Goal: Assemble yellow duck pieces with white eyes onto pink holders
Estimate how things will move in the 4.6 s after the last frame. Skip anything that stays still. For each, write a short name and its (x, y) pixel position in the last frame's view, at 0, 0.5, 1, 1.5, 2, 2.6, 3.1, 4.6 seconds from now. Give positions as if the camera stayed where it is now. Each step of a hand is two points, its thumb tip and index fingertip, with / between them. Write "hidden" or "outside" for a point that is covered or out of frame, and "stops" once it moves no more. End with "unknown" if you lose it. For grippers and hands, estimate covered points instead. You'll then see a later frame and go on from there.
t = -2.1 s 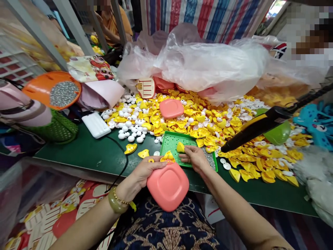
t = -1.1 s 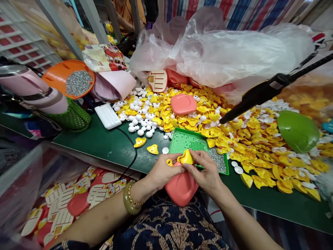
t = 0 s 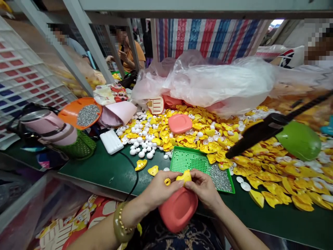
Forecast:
pink toy holder: (178, 208) (177, 212) (151, 215) (148, 213) (163, 202) (182, 188) (178, 190) (168, 195)
black electric screwdriver: (256, 134) (256, 134) (256, 134) (256, 134) (256, 134) (256, 134) (256, 134) (258, 128)
yellow duck head back piece: (185, 177) (184, 185) (154, 179) (154, 183) (191, 198) (200, 201) (202, 206) (170, 168)
white toy eyes: hidden hidden hidden (168, 138) (193, 185) (202, 190) (204, 194) (169, 162)
left hand: (184, 183)/(188, 183) (184, 188)/(186, 184) (155, 186)/(157, 184) (154, 191)/(157, 181) (186, 204)/(193, 179) (192, 204)/(205, 183) (194, 207)/(205, 191) (170, 171)/(171, 170)
right hand: (183, 182)/(183, 182) (186, 189)/(184, 188) (165, 164)/(160, 163) (163, 146)/(160, 146) (198, 185)/(191, 174) (207, 195)/(205, 180) (209, 198)/(207, 185) (232, 137)/(255, 132)

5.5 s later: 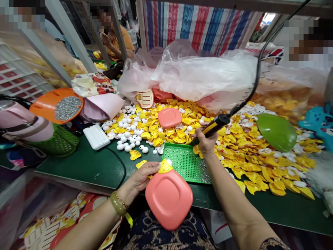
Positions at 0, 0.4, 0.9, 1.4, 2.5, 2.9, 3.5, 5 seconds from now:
pink toy holder: (169, 199) (185, 207) (187, 199) stops
black electric screwdriver: (211, 129) (267, 142) (222, 149) (224, 150) hidden hidden (264, 169) (250, 161)
yellow duck head back piece: (165, 167) (185, 174) (187, 171) stops
white toy eyes: (168, 162) (186, 169) (186, 166) (186, 165) (184, 166) (183, 167) (186, 166) (183, 167)
left hand: (164, 169)/(167, 169) (186, 174)/(186, 177) (189, 172)/(188, 171) (188, 171)/(187, 172) (189, 172)/(183, 174) (190, 172)/(184, 175) stops
right hand: (196, 129)/(202, 126) (247, 143)/(244, 136) (214, 158)/(209, 140) (214, 157)/(210, 144) unknown

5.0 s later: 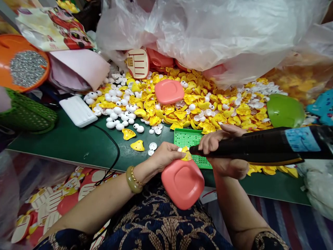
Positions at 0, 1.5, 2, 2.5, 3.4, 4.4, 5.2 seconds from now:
pink toy holder: (169, 92) (169, 92) (169, 92) (169, 92) (162, 91) (154, 174) (174, 182)
black electric screwdriver: (260, 147) (301, 88) stops
green perforated screw tray: (196, 144) (199, 149) (198, 151) (206, 152) stops
yellow duck head back piece: (137, 146) (137, 146) (137, 146) (137, 146) (152, 141) (156, 140) (156, 140)
yellow duck face piece: hidden hidden hidden hidden hidden (195, 150) (192, 162)
right hand: (241, 164)/(225, 132) (216, 138)/(215, 135) (215, 141)/(214, 138) (194, 107)/(190, 103) (168, 89)/(168, 94) (191, 144)/(191, 144) (200, 147)/(181, 149)

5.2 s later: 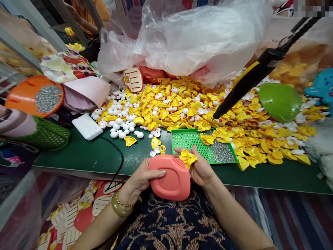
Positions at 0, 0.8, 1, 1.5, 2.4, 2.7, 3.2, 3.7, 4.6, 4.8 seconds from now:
pink toy holder: (170, 177) (161, 178) (159, 179) (162, 176) (165, 184) (164, 182) (147, 189) (126, 192) (143, 199) (147, 199)
yellow duck head back piece: (156, 142) (156, 142) (156, 142) (156, 142) (156, 142) (156, 142) (156, 142) (153, 144) (151, 168) (155, 168)
yellow duck face piece: (188, 158) (180, 158) (177, 159) (175, 154) (183, 157) (181, 160) (161, 160) (130, 163) hidden hidden
small yellow ring loop: (162, 149) (162, 149) (162, 149) (162, 149) (162, 149) (162, 149) (132, 162) (98, 174) (121, 179) (126, 179)
left hand: (166, 174)/(173, 162) (157, 174)/(165, 166) (156, 177)/(163, 168) (159, 173)/(165, 163) (165, 176)/(170, 162) (164, 174)/(170, 161) (144, 178)/(156, 163) (123, 182)/(135, 170) (152, 185)/(159, 168) (155, 186)/(161, 168)
right hand: (193, 143)/(177, 148) (182, 157)/(176, 143) (180, 161)/(176, 144) (177, 157)/(180, 170) (187, 164)/(179, 167) (185, 166)/(178, 168) (158, 164)/(158, 163) (149, 146)/(156, 145) (161, 170)/(147, 165) (165, 170)/(151, 165)

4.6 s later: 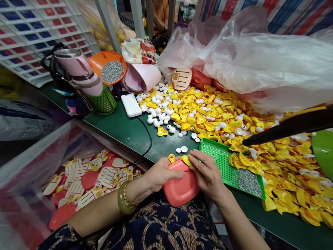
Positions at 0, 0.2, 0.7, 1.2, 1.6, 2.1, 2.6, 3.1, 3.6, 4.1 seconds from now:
pink toy holder: (181, 183) (183, 185) (186, 183) (185, 184) (185, 184) (185, 192) (182, 182) (176, 178) (171, 176) (178, 157)
yellow duck head back piece: (186, 160) (189, 162) (191, 159) (190, 162) (193, 164) (194, 168) (189, 164) (181, 156) (174, 151) (193, 172)
white toy eyes: hidden hidden hidden hidden hidden hidden (176, 125) (176, 125) (173, 126) (209, 160)
small yellow ring loop: (171, 158) (174, 160) (177, 157) (176, 158) (176, 161) (179, 166) hidden hidden hidden hidden
left hand: (189, 175)/(192, 163) (191, 178)/(194, 165) (193, 175)/(196, 163) (193, 176)/(195, 164) (193, 178)/(197, 167) (195, 174)/(189, 182) (193, 170)/(192, 172) (184, 159)/(182, 162) (175, 154)/(174, 158) (185, 178)/(200, 160)
right hand: (193, 166)/(187, 156) (195, 168)/(191, 158) (198, 168)/(192, 155) (197, 168)/(190, 160) (194, 170)/(196, 154) (194, 174)/(194, 174) (204, 156)/(198, 155) (198, 125)/(197, 126) (173, 128)/(171, 127) (206, 164)/(200, 154)

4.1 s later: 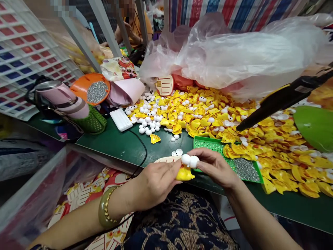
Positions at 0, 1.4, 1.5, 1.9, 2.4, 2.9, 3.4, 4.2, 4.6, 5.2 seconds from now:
pink toy holder: (168, 162) (175, 169) (175, 169) (175, 168) (184, 179) (196, 192) (192, 189) (206, 176) (207, 175) (205, 177)
black electric screwdriver: (278, 101) (278, 101) (278, 101) (278, 101) (278, 101) (278, 101) (294, 108) (259, 140) (258, 140) (294, 142)
yellow duck head back piece: (184, 174) (196, 183) (196, 184) (196, 183) (193, 175) (196, 172) (195, 161) (207, 152) stops
white toy eyes: (189, 161) (197, 176) (198, 176) (197, 177) (200, 168) (201, 167) (205, 155) (214, 145) (213, 144) (207, 145)
left hand: (179, 181)/(187, 162) (187, 184)/(199, 172) (187, 184)/(199, 172) (187, 184)/(197, 172) (190, 179)/(197, 167) (200, 178)/(199, 173) (198, 166)/(198, 164) (211, 156)/(207, 155) (211, 154)/(208, 155) (209, 152)/(205, 156)
right hand: (195, 163)/(189, 155) (203, 178)/(193, 172) (203, 179)/(194, 171) (202, 178)/(194, 174) (196, 181)/(194, 158) (228, 156)/(242, 140) (263, 109)/(264, 106) (243, 149)/(235, 136) (238, 150)/(233, 134) (299, 162)/(267, 132)

